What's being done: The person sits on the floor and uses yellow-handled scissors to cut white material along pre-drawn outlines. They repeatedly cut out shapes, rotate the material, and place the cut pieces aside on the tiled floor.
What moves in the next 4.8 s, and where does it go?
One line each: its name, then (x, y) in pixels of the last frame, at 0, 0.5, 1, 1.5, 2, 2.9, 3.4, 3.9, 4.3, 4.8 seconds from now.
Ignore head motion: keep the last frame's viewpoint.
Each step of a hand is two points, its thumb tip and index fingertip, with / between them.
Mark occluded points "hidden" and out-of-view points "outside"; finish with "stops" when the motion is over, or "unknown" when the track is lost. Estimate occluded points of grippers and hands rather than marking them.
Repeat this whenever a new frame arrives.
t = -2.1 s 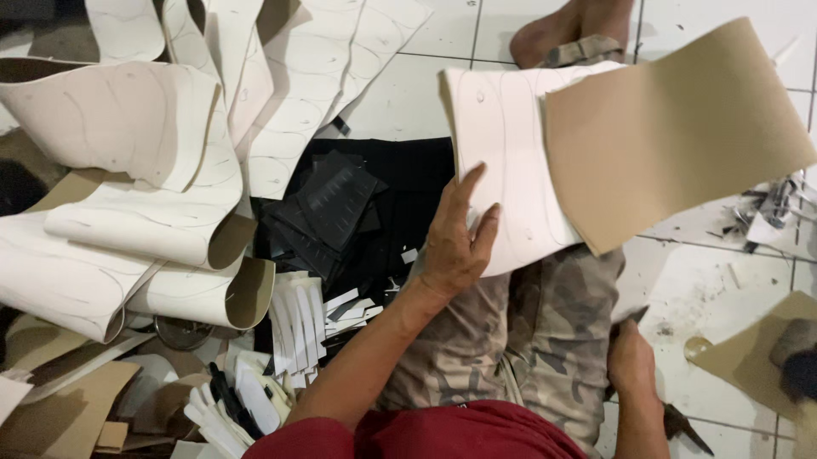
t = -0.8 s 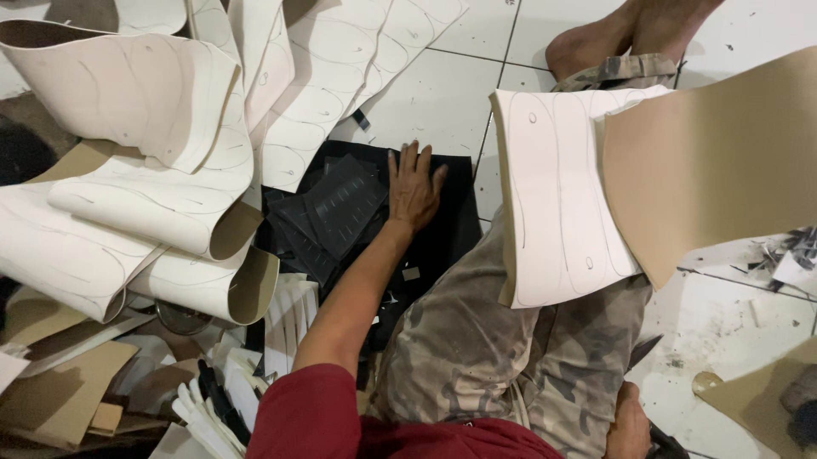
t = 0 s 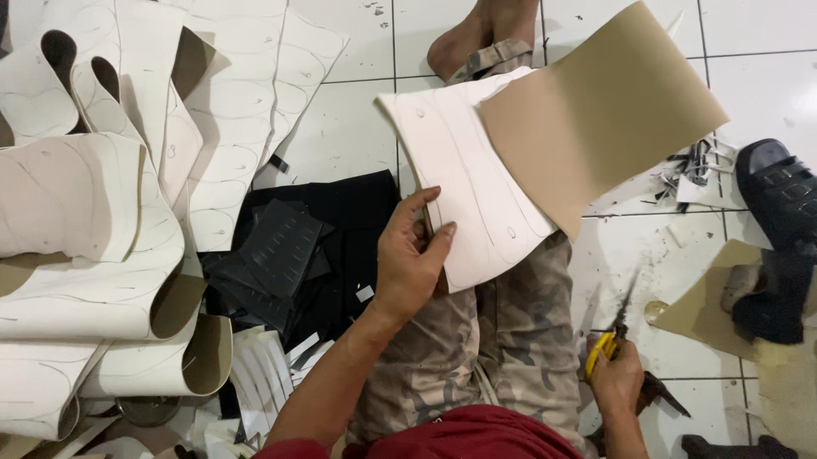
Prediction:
yellow-handled scissors: (613, 337) (606, 345) (525, 395) (503, 366) (503, 373) (512, 390) (503, 380) (497, 360) (488, 339) (489, 328)
large white outlined sheet with tan backing: (543, 150) (566, 171) (565, 172) (562, 184) (560, 195) (558, 210) (557, 210) (553, 206) stops
left hand: (450, 227)/(439, 193) (439, 261)/(406, 208) (456, 269)/(436, 219) (459, 298)/(443, 251) (446, 286)/(436, 241) (446, 301)/(444, 270) (442, 296)/(444, 277) (420, 279)/(421, 240) (430, 287)/(418, 241) (435, 287)/(422, 241)
right hand: (594, 338)/(610, 344) (579, 364)/(592, 349) (536, 411)/(513, 382) (506, 372)/(484, 380) (502, 386)/(495, 401) (494, 376)/(491, 403) (485, 363)/(488, 398) (518, 366)/(489, 408) (486, 352)/(479, 369) (480, 328)/(474, 364)

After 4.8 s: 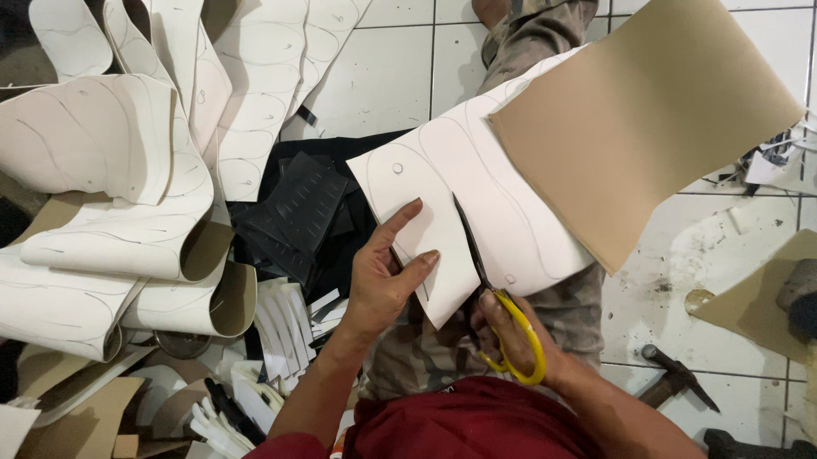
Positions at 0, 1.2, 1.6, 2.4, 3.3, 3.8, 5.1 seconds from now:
yellow-handled scissors: (493, 295) (492, 257) (488, 242) (533, 238) (540, 252) (537, 278) (518, 319)
large white outlined sheet with tan backing: (564, 158) (569, 152) (571, 150) (615, 155) stops
white insole-shaped piece: hidden hidden hidden (440, 264) (440, 264) (445, 270) (437, 184)
left hand: (434, 254)/(419, 206) (428, 241)/(402, 182) (427, 247)/(401, 184) (436, 237)/(411, 189) (631, 410)/(637, 406) (458, 305)/(445, 290) (489, 262)/(466, 205)
right hand: (484, 294)/(478, 331) (480, 258)/(463, 299) (496, 246)/(485, 288) (507, 255)/(518, 274) (524, 283)/(538, 288) (512, 294)/(513, 291) (512, 335)/(491, 325)

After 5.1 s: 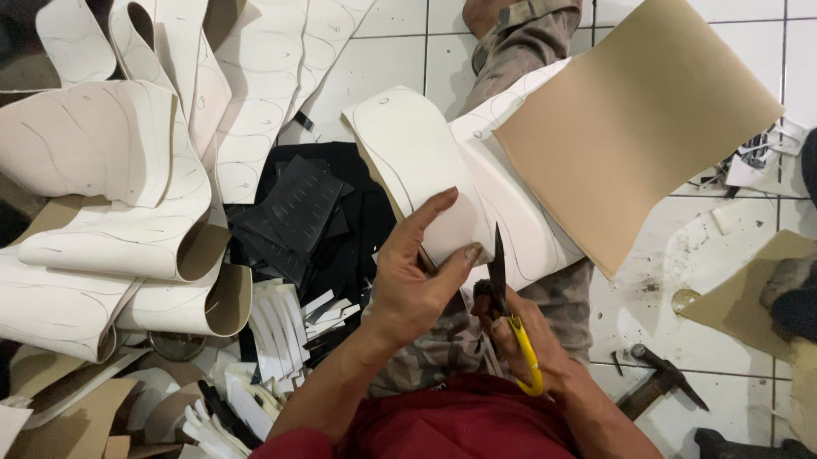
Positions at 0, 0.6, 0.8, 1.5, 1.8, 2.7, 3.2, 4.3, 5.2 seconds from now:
yellow-handled scissors: (504, 310) (508, 307) (507, 306) (510, 302) (511, 301) (523, 299) (529, 311) (527, 302) (524, 286)
white insole-shaped piece: (424, 176) (424, 171) (423, 171) (427, 166) (426, 165) (450, 182) (449, 185) (457, 220) (464, 245)
left hand: (473, 251)/(452, 196) (472, 251)/(453, 198) (470, 249)/(452, 196) (467, 248)/(460, 193) (468, 248)/(458, 191) (461, 245)/(452, 189) stops
right hand: (498, 323)/(479, 318) (497, 320)/(495, 331) (492, 314)/(493, 325) (493, 313)/(476, 280) (494, 304)/(485, 305) (499, 313)/(484, 277) (503, 310)/(492, 300) (511, 335)/(487, 293) (504, 298)/(491, 263)

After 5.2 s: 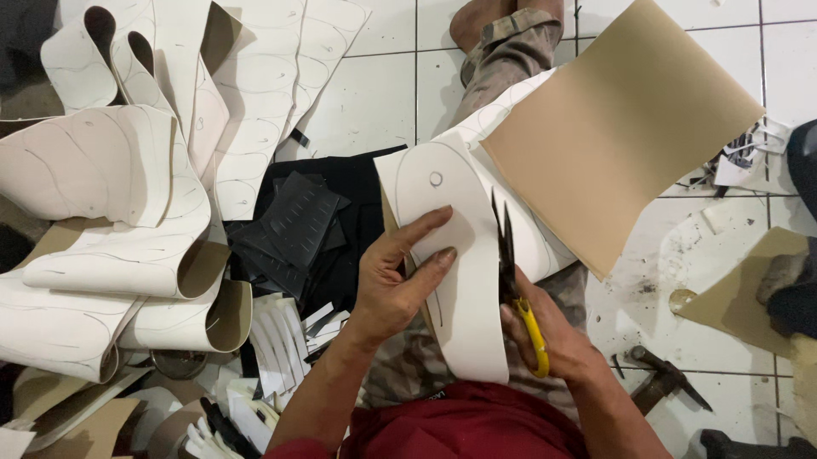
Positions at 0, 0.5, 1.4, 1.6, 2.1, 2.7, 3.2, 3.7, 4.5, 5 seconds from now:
yellow-handled scissors: (516, 293) (515, 295) (515, 292) (515, 293) (517, 295) (531, 285) (541, 285) (560, 293) (538, 281) (517, 285)
white insole-shaped piece: (453, 255) (457, 253) (458, 269) (458, 272) (451, 275) (457, 284) (449, 288) (440, 295) (411, 246) (386, 265)
left hand: (448, 257)/(445, 214) (457, 261)/(451, 218) (458, 263)/(458, 221) (459, 266)/(458, 222) (458, 270)/(457, 227) (463, 281)/(474, 239) (457, 284)/(472, 247) (451, 291)/(471, 254) (454, 295)/(471, 275) (474, 262)/(463, 245)
right hand: (496, 306)/(483, 272) (500, 301)/(488, 295) (502, 303)/(475, 265) (502, 302)/(484, 294) (512, 300)/(497, 307) (524, 288)/(508, 295) (533, 302)/(540, 309) (551, 312)/(573, 317) (526, 295)/(518, 309) (505, 302)/(484, 270)

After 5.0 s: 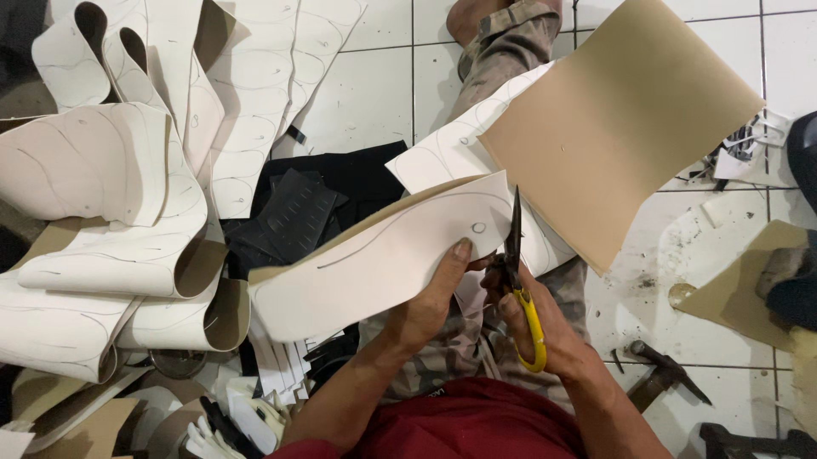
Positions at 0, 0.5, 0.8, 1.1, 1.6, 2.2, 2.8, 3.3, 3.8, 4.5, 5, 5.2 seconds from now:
yellow-handled scissors: (516, 280) (523, 286) (529, 291) (528, 291) (497, 292) (509, 289) (517, 295) (509, 293) (513, 292) stops
white insole-shaped piece: (383, 261) (381, 252) (372, 242) (362, 206) (396, 178) (394, 175) (398, 162) (405, 151) (412, 158) (432, 180) (430, 176) (438, 183)
left hand: (472, 257)/(461, 240) (459, 243)/(477, 245) (464, 239)/(477, 236) (445, 252)/(451, 223) (466, 223)/(427, 185) (466, 236)/(428, 188) (464, 243)/(432, 187) (458, 246)/(443, 202) (460, 246)/(445, 199) (454, 248)/(447, 201) (455, 245)/(444, 196) (460, 251)/(452, 202)
right hand: (504, 298)/(482, 265) (513, 289)/(488, 292) (524, 299)/(504, 300) (520, 299)/(512, 314) (487, 306)/(482, 315) (503, 301)/(482, 314) (510, 300)/(501, 318) (499, 311)/(494, 308) (505, 305)/(503, 313) (502, 306)/(505, 298) (499, 310)/(499, 293) (501, 301)/(497, 288)

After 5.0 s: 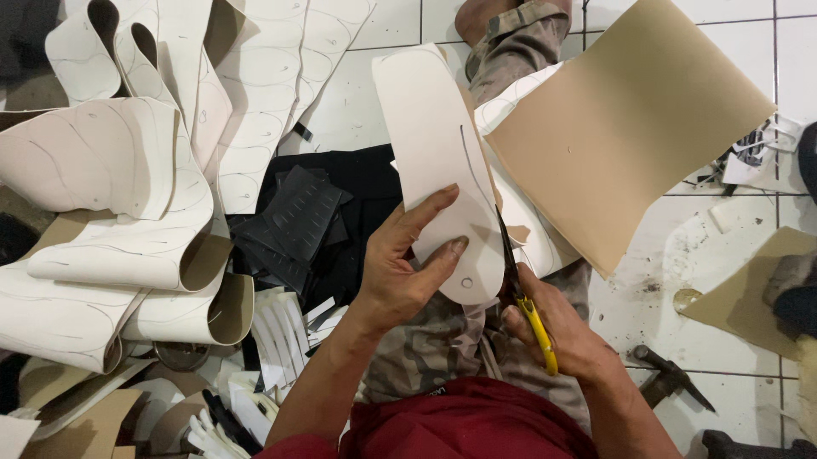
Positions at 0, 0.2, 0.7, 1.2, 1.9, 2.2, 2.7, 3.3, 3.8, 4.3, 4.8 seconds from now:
yellow-handled scissors: (518, 289) (521, 289) (524, 290) (528, 287) (537, 305) (528, 279) (519, 259) (531, 279) (522, 282) (534, 277) (537, 280)
white insole-shaped piece: (437, 173) (445, 180) (449, 191) (468, 222) (476, 247) (487, 260) (488, 259) (502, 288) (483, 288) (489, 280) (471, 287)
left hand: (460, 243)/(451, 193) (466, 249)/(459, 199) (456, 243)/(459, 201) (472, 249)/(469, 190) (471, 240)/(463, 181) (479, 250)/(476, 193) (466, 237)/(468, 201) (491, 255)/(487, 203) (485, 249)/(479, 204) (497, 261)/(497, 215) (487, 263)/(496, 219)
right hand: (503, 309)/(503, 292) (505, 301)/(501, 287) (518, 302)/(524, 308) (506, 299)/(501, 293) (508, 330)/(514, 319) (504, 325)/(510, 316) (502, 320)/(509, 314) (509, 304)/(516, 302) (508, 297)/(518, 299) (515, 281)/(518, 289) (528, 290)/(527, 297)

